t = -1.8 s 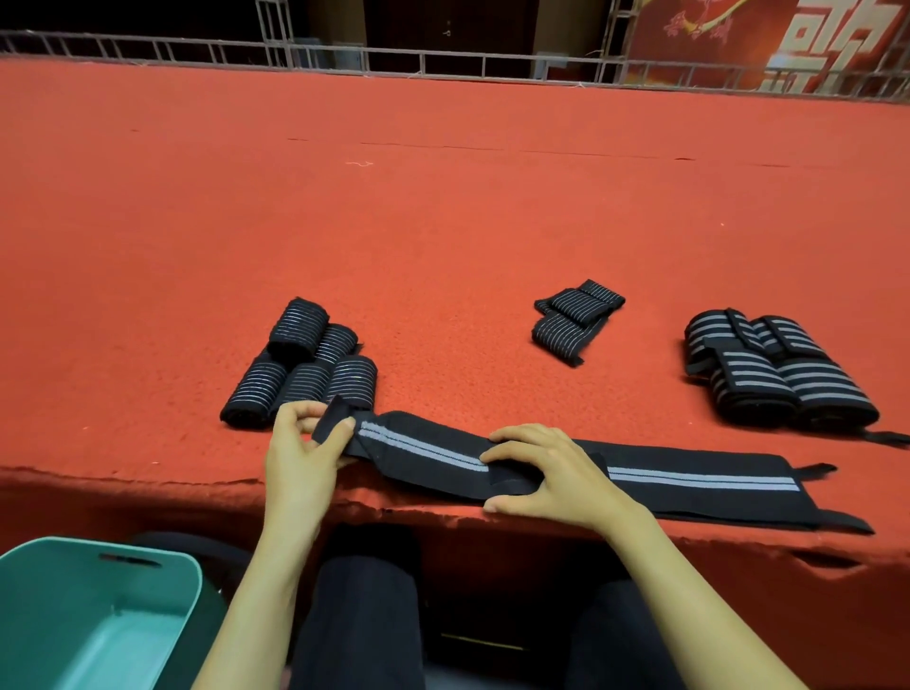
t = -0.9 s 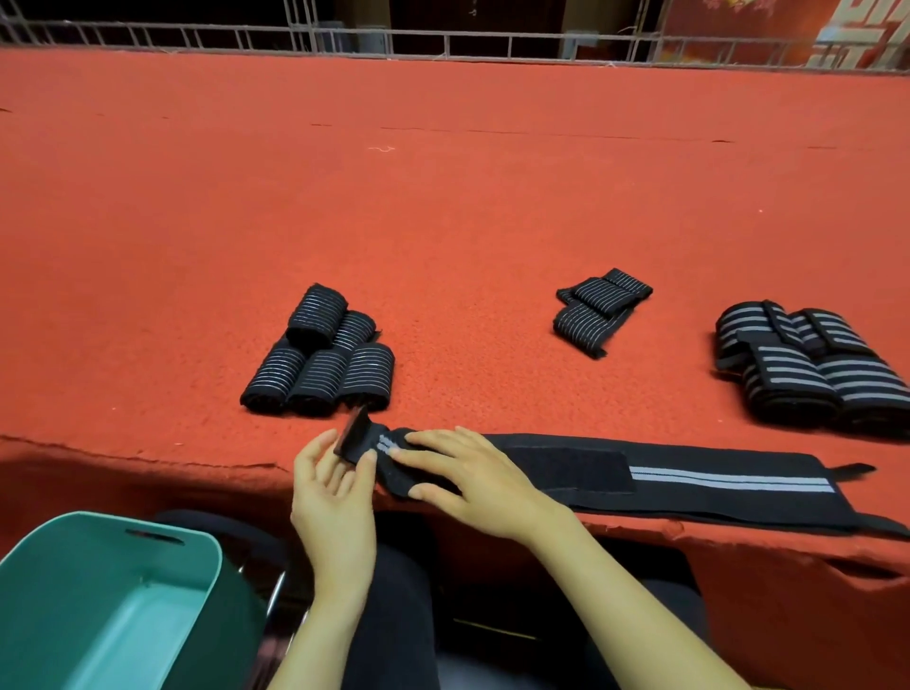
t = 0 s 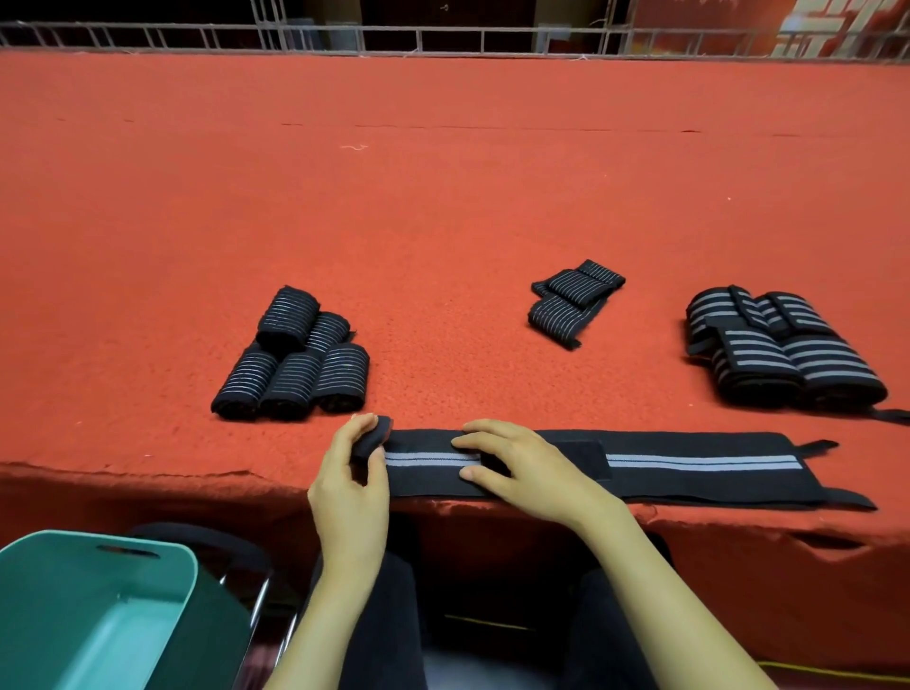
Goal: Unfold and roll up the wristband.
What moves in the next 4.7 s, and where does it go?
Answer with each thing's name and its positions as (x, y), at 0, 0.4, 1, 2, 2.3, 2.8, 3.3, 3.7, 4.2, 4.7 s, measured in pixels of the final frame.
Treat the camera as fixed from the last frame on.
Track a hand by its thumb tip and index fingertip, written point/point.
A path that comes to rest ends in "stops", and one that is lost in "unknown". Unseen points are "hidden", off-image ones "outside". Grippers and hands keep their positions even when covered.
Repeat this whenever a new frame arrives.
black wristband with double grey stripe: (590, 465) (592, 464) (610, 463) (608, 462) (555, 451) (558, 449) (562, 449) (572, 448) (602, 449) (599, 451)
left hand: (378, 450)/(373, 415) (390, 436)/(378, 409) (430, 461)/(430, 435) (435, 445)/(420, 399) (384, 444)/(385, 392) (416, 433)/(427, 428) (430, 443)/(397, 411) (447, 432)/(414, 402) (517, 447)/(497, 410) (506, 441)/(486, 405)
right hand: (463, 467)/(452, 435) (465, 463)/(455, 436) (491, 460)/(481, 432) (470, 493)/(466, 436) (401, 478)/(403, 426) (478, 484)/(485, 418) (485, 482)/(486, 417) (490, 483)/(489, 425) (517, 486)/(524, 415) (531, 490)/(534, 421)

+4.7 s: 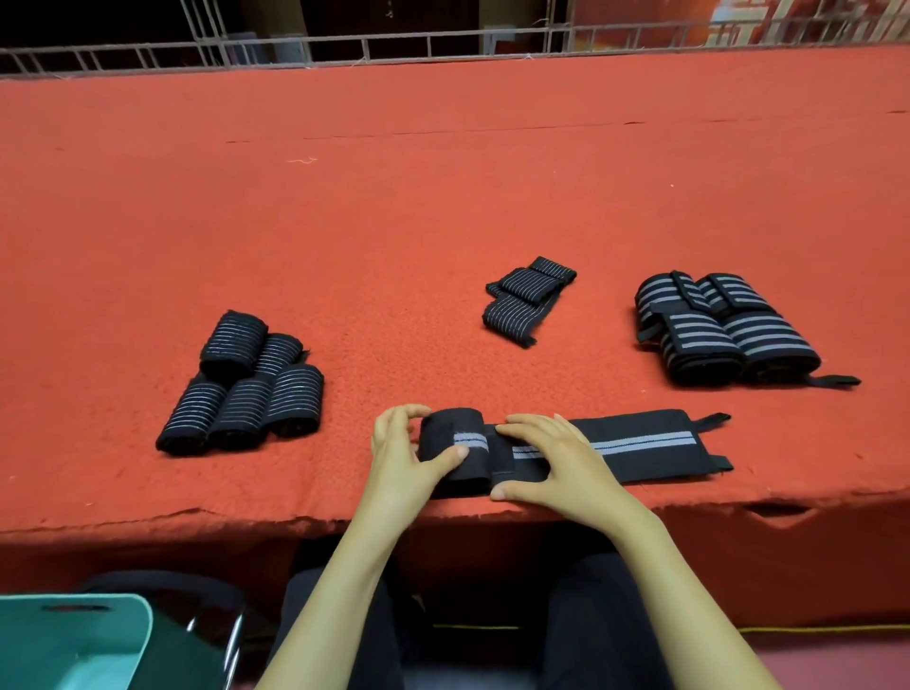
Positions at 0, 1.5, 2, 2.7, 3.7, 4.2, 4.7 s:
black wristband with double grey stripe: (555, 448) (466, 448) (463, 445) (487, 442) (540, 432) (527, 428) (450, 405)
left hand: (463, 448)/(440, 414) (437, 443)/(406, 400) (430, 441)/(416, 394) (474, 437)/(448, 399) (537, 428)/(505, 407) (539, 430)/(498, 390) (465, 423)/(436, 386)
right hand: (490, 495)/(492, 424) (447, 487)/(453, 424) (451, 487)/(457, 425) (511, 482)/(515, 414) (552, 470)/(550, 401) (549, 487)/(547, 406) (475, 468)/(472, 404)

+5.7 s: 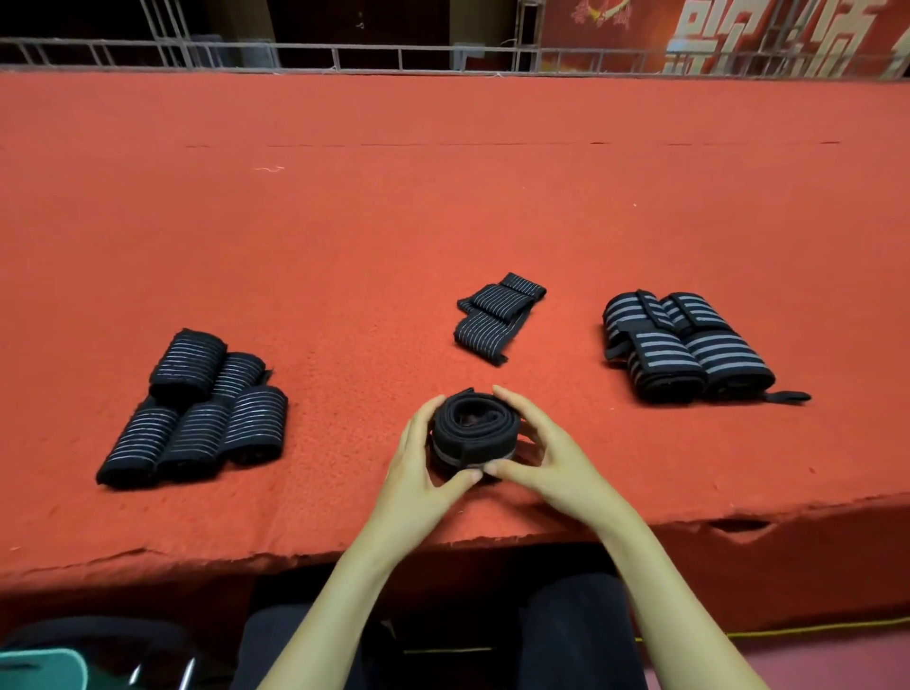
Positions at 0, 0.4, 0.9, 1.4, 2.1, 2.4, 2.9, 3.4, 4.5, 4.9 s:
black wristband with double grey stripe: (473, 431) (474, 434) (538, 403) (674, 314) (688, 315) (687, 311) (699, 317) stops
black pinstriped wristband: (489, 324) (489, 324) (489, 324) (489, 324) (489, 324) (489, 324) (489, 324) (490, 323) (486, 375) (463, 437)
left hand: (485, 470)/(449, 394) (480, 465)/(458, 404) (534, 411)/(520, 379) (671, 300)/(657, 310) (687, 307)/(661, 296) (670, 335)/(677, 306) (553, 345)/(550, 321) (487, 356)/(478, 344) (432, 380)/(422, 364) (378, 434)/(363, 403)
right hand: (482, 466)/(487, 389) (485, 454)/(490, 390) (554, 409)/(559, 370) (700, 298)/(685, 303) (719, 305)/(709, 295) (699, 326)/(701, 306) (586, 345)/(579, 324) (501, 325)/(515, 302) (544, 372)/(538, 376) (575, 442)/(574, 418)

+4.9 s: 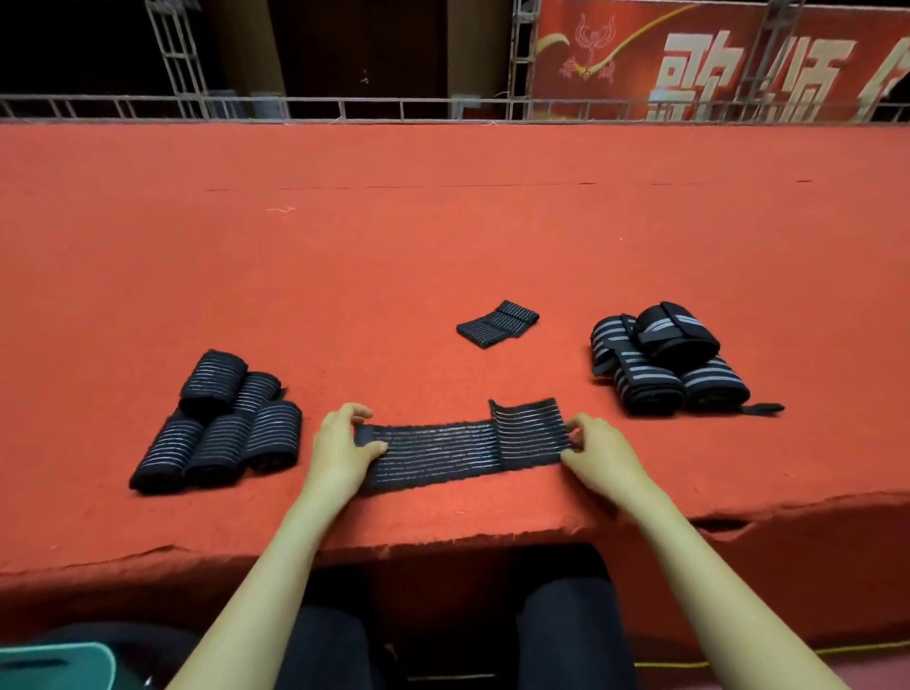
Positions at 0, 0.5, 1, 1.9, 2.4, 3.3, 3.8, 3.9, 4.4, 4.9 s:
black pinstriped wristband: (462, 447) (459, 452) (481, 448) (484, 463) stops
black pinstriped wristband: (498, 324) (498, 324) (498, 324) (498, 324) (498, 324) (501, 329) (480, 378) (470, 389) (481, 415) (475, 428)
left hand: (384, 444)/(371, 416) (374, 484)/(372, 454) (330, 466)/(350, 442) (414, 470)/(419, 457) (491, 402)/(491, 387) (465, 316)/(469, 323) (472, 378)/(470, 384) (462, 395)/(461, 401) (466, 405)/(469, 385) (471, 410)/(467, 415)
right hand: (566, 451)/(565, 429) (487, 444)/(501, 431) (610, 406)/(612, 401) (609, 450)/(607, 440) (526, 403)/(518, 377) (530, 318)/(527, 319) (506, 369)/(501, 362) (500, 383)/(491, 376) (511, 428)/(493, 417) (494, 434)/(497, 434)

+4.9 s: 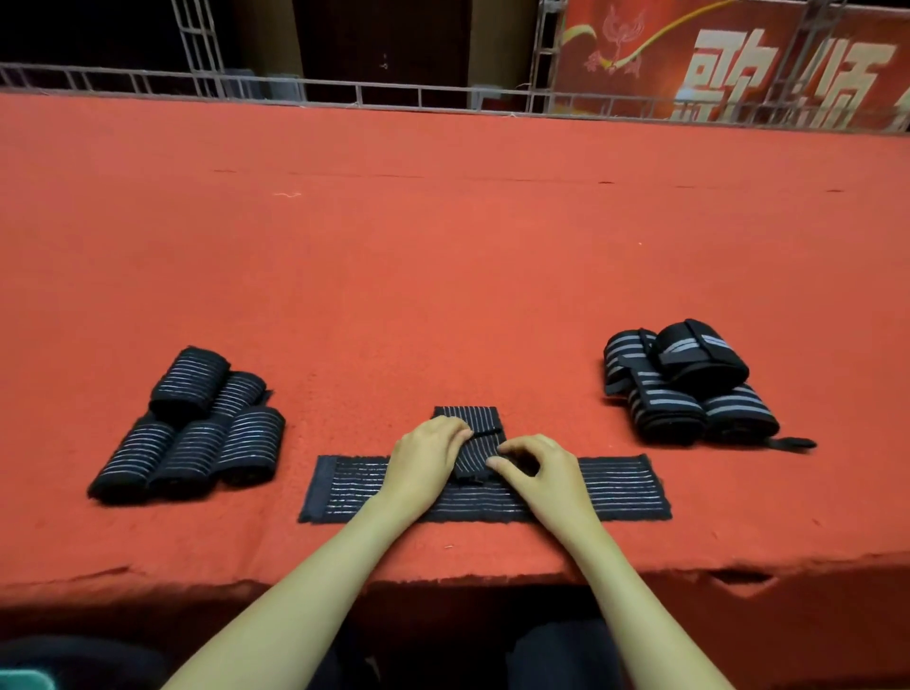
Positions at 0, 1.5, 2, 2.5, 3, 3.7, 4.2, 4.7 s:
black pinstriped wristband: (472, 441) (468, 420) (471, 444) (475, 445) (467, 436) (473, 483) (469, 484) (493, 486)
left hand: (468, 426)/(463, 430) (365, 380)/(388, 359) (365, 437)/(414, 404) (381, 358)/(382, 351) (332, 416)/(339, 392) (316, 476)/(312, 439) (317, 483)/(320, 452) (315, 484)/(320, 458)
right hand: (491, 455)/(495, 455) (564, 399)/(549, 393) (546, 443)/(534, 432) (548, 394)/(545, 378) (610, 404)/(623, 391) (635, 479)/(649, 459) (617, 490)/(616, 472) (377, 499)/(392, 463)

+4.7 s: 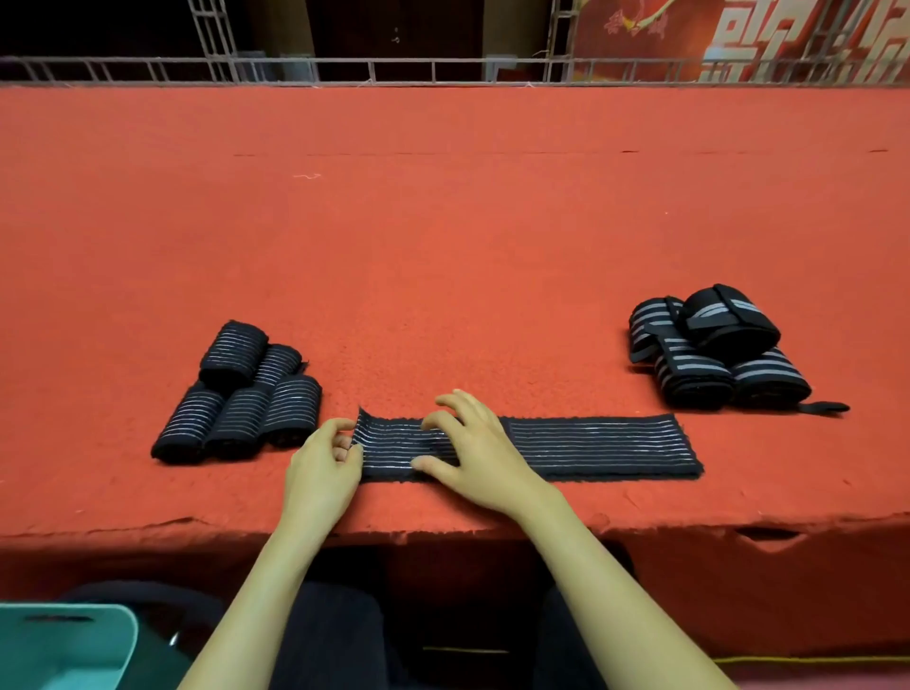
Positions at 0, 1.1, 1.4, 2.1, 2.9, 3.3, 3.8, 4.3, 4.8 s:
black pinstriped wristband: (523, 447) (527, 448) (538, 448) (547, 446) (558, 446) (558, 445) (579, 443) (581, 446) (546, 448)
left hand: (354, 446)/(358, 423) (364, 451)/(352, 449) (387, 453)/(377, 446) (387, 448)/(371, 427) (410, 449)/(425, 432) (429, 455)/(413, 427) (466, 448)/(466, 436) (466, 457)/(451, 430) (434, 452)/(419, 433)
right hand: (414, 459)/(425, 428) (399, 473)/(400, 433) (401, 474)/(400, 433) (452, 475)/(451, 426) (449, 477)/(454, 426) (451, 476)/(454, 426) (487, 478)/(488, 427) (490, 473)/(491, 427) (453, 480)/(454, 433)

